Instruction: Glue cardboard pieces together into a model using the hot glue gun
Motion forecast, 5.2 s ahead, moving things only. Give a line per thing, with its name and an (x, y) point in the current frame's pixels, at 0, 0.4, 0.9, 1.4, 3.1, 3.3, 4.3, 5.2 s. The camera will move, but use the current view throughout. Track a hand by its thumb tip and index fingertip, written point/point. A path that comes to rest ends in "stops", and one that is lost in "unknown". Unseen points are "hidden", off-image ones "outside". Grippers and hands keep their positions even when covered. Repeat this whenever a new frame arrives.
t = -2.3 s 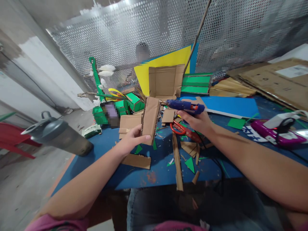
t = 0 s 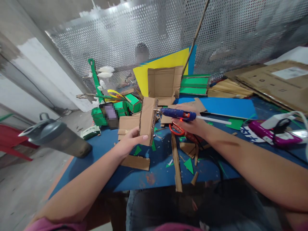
right hand: (170, 119)/(174, 119) (171, 117)/(177, 118) (168, 126)/(170, 123) (169, 122)/(172, 121) (172, 120)/(175, 120) (175, 117)/(176, 118) (171, 121)/(176, 120) (170, 124)/(174, 121)

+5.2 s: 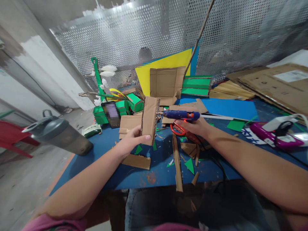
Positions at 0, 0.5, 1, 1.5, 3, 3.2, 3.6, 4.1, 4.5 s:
blue hot glue gun: (181, 115) (180, 117) (178, 119) (179, 119) (185, 107) (185, 106) (188, 107) stops
right hand: (172, 123)/(176, 121) (172, 123)/(173, 122) (171, 126)/(172, 125) (172, 125)/(172, 124) (174, 113)/(177, 112) (175, 112)/(177, 110) (178, 111)/(179, 112) stops

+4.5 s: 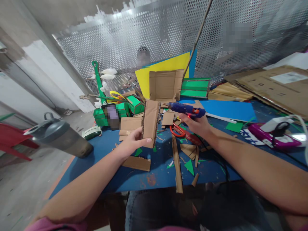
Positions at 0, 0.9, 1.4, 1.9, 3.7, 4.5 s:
right hand: (177, 113)/(179, 113) (176, 116)/(177, 115) (175, 115)/(177, 115) (175, 118)/(179, 118) (177, 115)/(178, 114) (173, 119)/(175, 118)

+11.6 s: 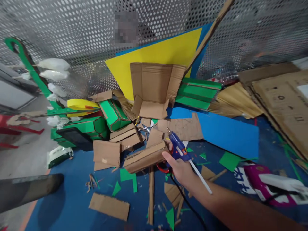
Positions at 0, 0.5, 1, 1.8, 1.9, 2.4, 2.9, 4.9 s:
blue hot glue gun: (178, 145) (178, 148) (171, 151) (169, 151) (174, 154) (179, 165) (176, 167) (160, 167)
folded rectangular cardboard piece: (146, 157) (145, 171) (129, 205) (127, 172) (123, 169) (122, 172) (119, 165) outside
right hand: (165, 162)/(161, 154) (161, 154)/(165, 147) (147, 157)/(155, 146) (167, 156)/(157, 145) (173, 157)/(162, 144) (177, 178)/(173, 154) (187, 179)/(172, 158) (161, 180)/(153, 162)

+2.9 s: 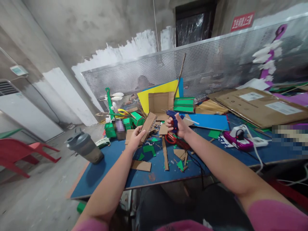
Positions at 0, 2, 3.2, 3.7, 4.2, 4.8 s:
blue hot glue gun: (174, 117) (168, 122) (170, 120) (169, 120) (167, 121) (167, 123)
folded rectangular cardboard piece: (148, 126) (145, 144) stops
left hand: (145, 130)/(145, 127) (170, 128)/(171, 124) (165, 123)/(168, 122) (169, 126)/(170, 125) stops
right hand: (176, 112)/(173, 121) (168, 120)/(164, 127) (171, 116)/(166, 122) (168, 119)/(166, 125) (167, 121)/(166, 127) (167, 124)/(165, 128)

